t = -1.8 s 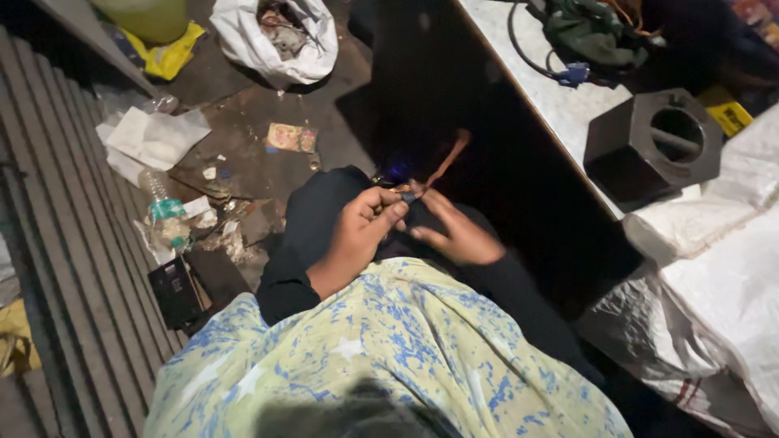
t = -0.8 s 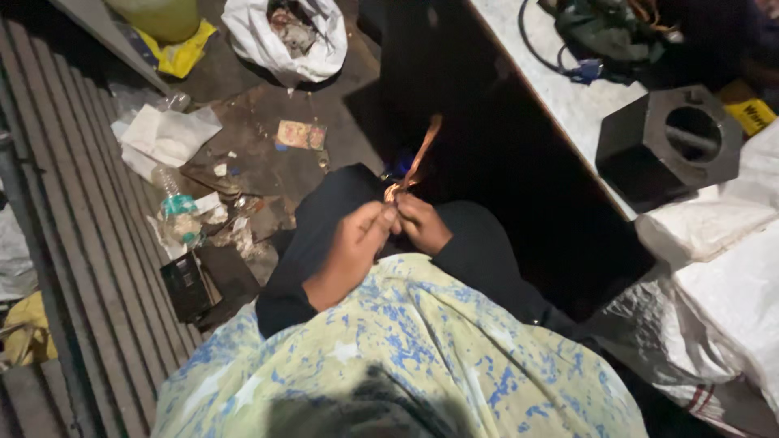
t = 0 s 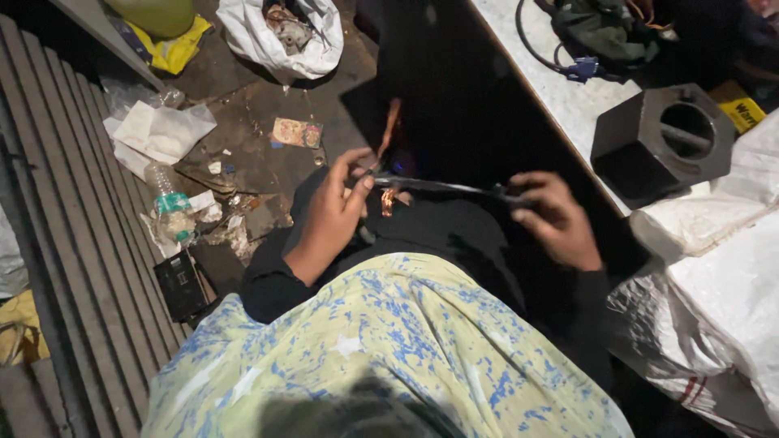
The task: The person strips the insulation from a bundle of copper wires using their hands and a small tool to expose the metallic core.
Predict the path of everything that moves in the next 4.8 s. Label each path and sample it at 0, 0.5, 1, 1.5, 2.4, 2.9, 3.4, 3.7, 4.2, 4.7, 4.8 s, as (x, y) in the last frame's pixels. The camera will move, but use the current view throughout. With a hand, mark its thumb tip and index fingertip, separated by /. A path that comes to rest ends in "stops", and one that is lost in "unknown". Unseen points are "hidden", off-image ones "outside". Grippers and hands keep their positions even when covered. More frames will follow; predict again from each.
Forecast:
copper wire bundle with black insulation wrap: (377, 174) (418, 190) (418, 179) (426, 197) (415, 188) (420, 193) (406, 192) (409, 205) (399, 197) (411, 199) (412, 200)
left hand: (368, 179)/(365, 153) (414, 212)/(420, 174) (399, 197)/(406, 196) (417, 218)/(399, 157) (410, 205)/(411, 175) (412, 208)/(416, 183) (398, 208)/(393, 197) (415, 228)/(404, 216) (382, 198)/(385, 197) (396, 205)/(386, 196) (398, 207)/(393, 201)
right hand: (515, 218)/(519, 206) (481, 161)/(471, 156) (471, 186)/(466, 137) (434, 195)/(449, 166) (438, 193)/(441, 157) (427, 204)/(433, 194) (429, 218)/(437, 174) (409, 188)/(415, 169) (406, 217)/(413, 200) (421, 205)/(430, 188) (417, 205)/(433, 188)

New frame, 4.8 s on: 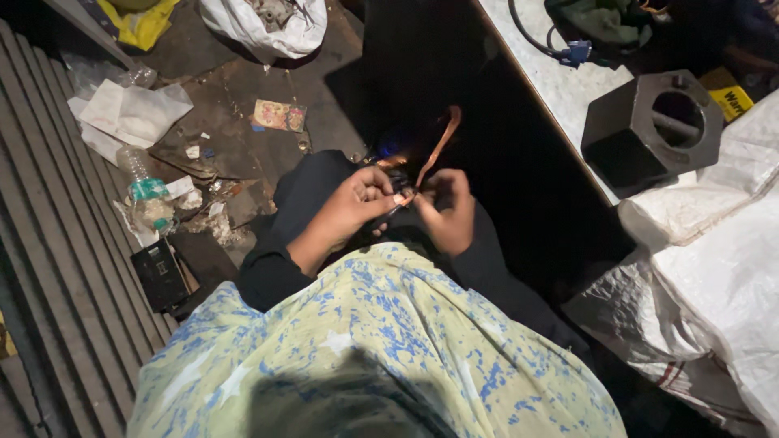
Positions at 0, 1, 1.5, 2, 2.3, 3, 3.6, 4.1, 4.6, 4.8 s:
copper wire bundle with black insulation wrap: (409, 190) (362, 158) (418, 192) (397, 192) (404, 190) (399, 183) (395, 177) (392, 177) (408, 173) (406, 173)
left hand: (395, 196)/(389, 190) (349, 163)/(349, 146) (430, 230)/(433, 213) (396, 206)/(399, 192) (400, 215)/(402, 204) (399, 208)/(411, 184) (390, 165)/(370, 141) (407, 188)/(405, 144) (405, 210)/(408, 199) (414, 202)/(413, 193)
right hand: (414, 194)/(431, 177) (484, 244)/(474, 236) (524, 83)/(487, 74) (404, 209)/(397, 206) (405, 198)/(397, 180) (412, 162)/(405, 154) (391, 204)/(400, 170) (388, 222)/(406, 167) (460, 149)/(454, 146) (478, 146)/(452, 157)

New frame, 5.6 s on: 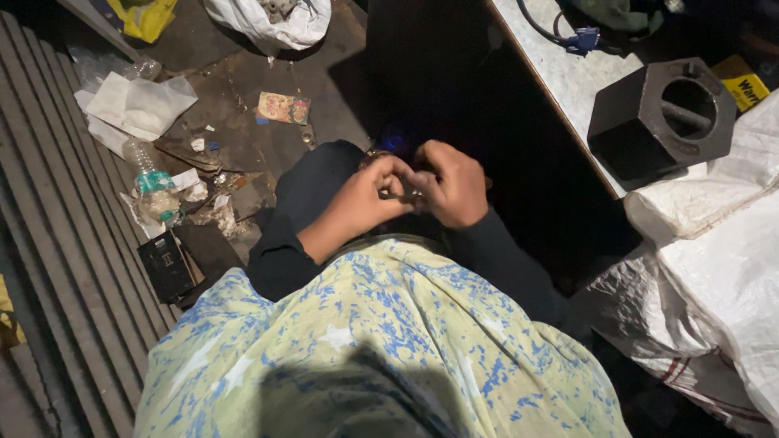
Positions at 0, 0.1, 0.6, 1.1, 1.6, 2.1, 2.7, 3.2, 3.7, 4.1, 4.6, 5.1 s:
copper wire bundle with black insulation wrap: (404, 186) (405, 178) (395, 182) (413, 184) (386, 140) (400, 143) (398, 153) (423, 162) (407, 164) (402, 162) (417, 170) (419, 171)
left hand: (414, 205)/(410, 179) (408, 200)/(403, 170) (420, 208)/(417, 186) (411, 199)/(410, 178) (372, 144)/(371, 125) (380, 150)/(378, 129) (388, 156)/(387, 123) (407, 171)/(415, 140) (396, 164)/(400, 155) (408, 179)/(396, 142) (412, 193)/(398, 166) (412, 199)/(406, 154)
right hand: (412, 168)/(418, 160) (416, 178)/(405, 153) (425, 195)/(417, 181) outside/(252, 409) (509, 327)/(481, 300) (514, 344)/(495, 320) (463, 176)/(465, 139) (437, 167)/(441, 128) (413, 197)/(417, 151) (420, 195)/(413, 146) (432, 177)/(438, 146) (433, 163)/(428, 139)

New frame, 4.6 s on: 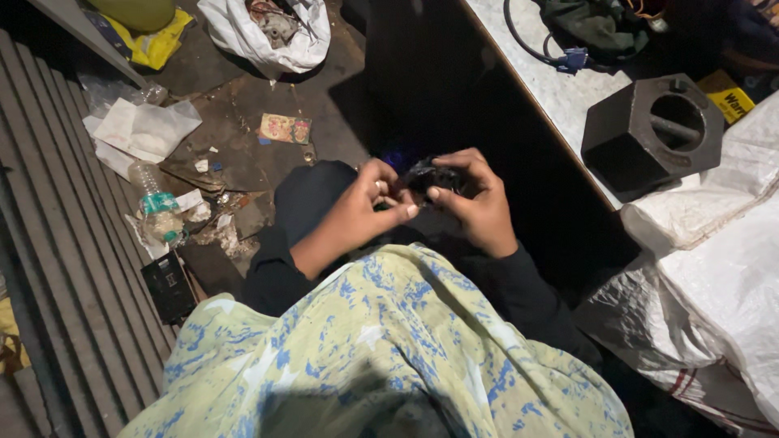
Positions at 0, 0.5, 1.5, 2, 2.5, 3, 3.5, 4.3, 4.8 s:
copper wire bundle with black insulation wrap: (416, 189) (418, 189) (411, 170) (404, 182) (404, 187) (415, 190) (411, 181) (415, 196) (399, 189)
left hand: (412, 211)/(398, 185) (413, 217)/(405, 173) (404, 187)/(404, 178) (392, 184)/(393, 166) (387, 181)/(390, 169) (414, 216)/(413, 200) (428, 232)/(406, 179) (405, 201)/(405, 198) (409, 203)/(416, 196)
right hand: (431, 195)/(436, 165) (431, 182)/(425, 159) (434, 186)/(415, 160) (401, 205)/(398, 192) (413, 221)/(420, 205) (440, 193)/(416, 165) (415, 194)/(437, 182) (420, 211)/(409, 183) (420, 212)/(403, 171)

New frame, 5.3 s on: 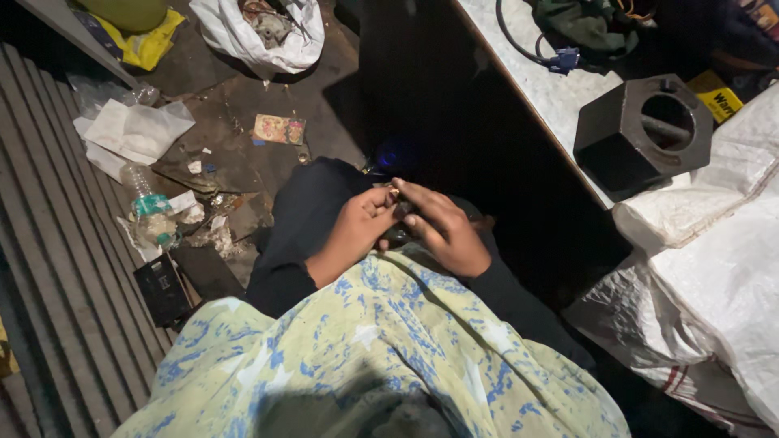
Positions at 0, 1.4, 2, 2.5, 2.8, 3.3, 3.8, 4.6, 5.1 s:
copper wire bundle with black insulation wrap: (397, 200) (402, 195) (402, 200) (397, 194) (397, 183) (423, 203) (418, 206) (414, 186) (411, 197)
left hand: (402, 206)/(402, 212) (400, 226)/(409, 191) (394, 220)/(401, 208) (389, 213)/(396, 190) (386, 208)/(401, 191) (421, 224)/(431, 217) (421, 224)/(423, 187) (395, 195)/(397, 183) (400, 202)/(402, 185)
right hand: (408, 220)/(398, 184) (416, 201)/(413, 184) (411, 242)/(412, 187) (399, 250)/(392, 211) (407, 242)/(398, 208) (452, 210)/(451, 185) (430, 203)/(423, 199) (413, 218)/(416, 190) (407, 223)/(413, 200)

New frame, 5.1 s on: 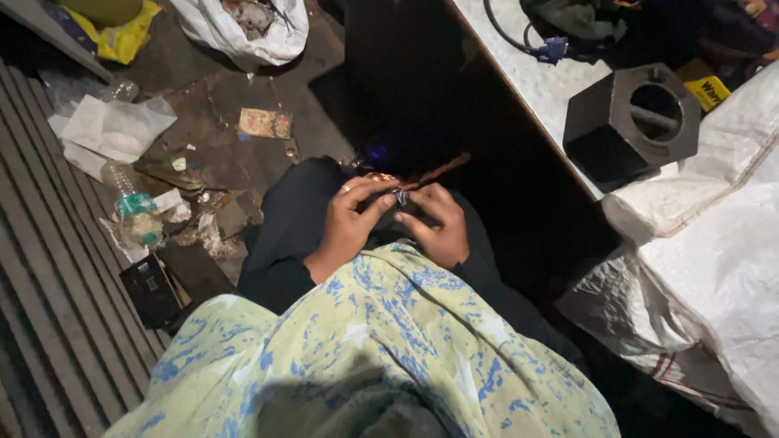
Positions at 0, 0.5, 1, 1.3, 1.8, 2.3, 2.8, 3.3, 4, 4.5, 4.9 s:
copper wire bundle with black insulation wrap: (403, 192) (411, 196) (406, 203) (400, 195) (400, 197) (397, 191) (409, 197) (410, 208) (400, 196) (391, 198) (392, 199)
left hand: (392, 198)/(394, 180) (398, 207)/(402, 192) (394, 216)/(403, 200) (415, 221)/(408, 211) (407, 222)/(400, 196) (389, 199)/(386, 192) (398, 217)/(407, 197) (397, 216)/(405, 201) (400, 229)/(400, 193) (386, 202)/(390, 214) (390, 204)/(393, 223)
right hand: (399, 219)/(406, 195) (406, 226)/(425, 185) (415, 220)/(424, 193) (416, 197)/(432, 178) (411, 200)/(405, 203) (404, 224)/(410, 195) (415, 215)/(420, 200) (425, 238)/(426, 213) (410, 225)/(414, 200) (397, 242)/(413, 194) (405, 227)/(400, 197)

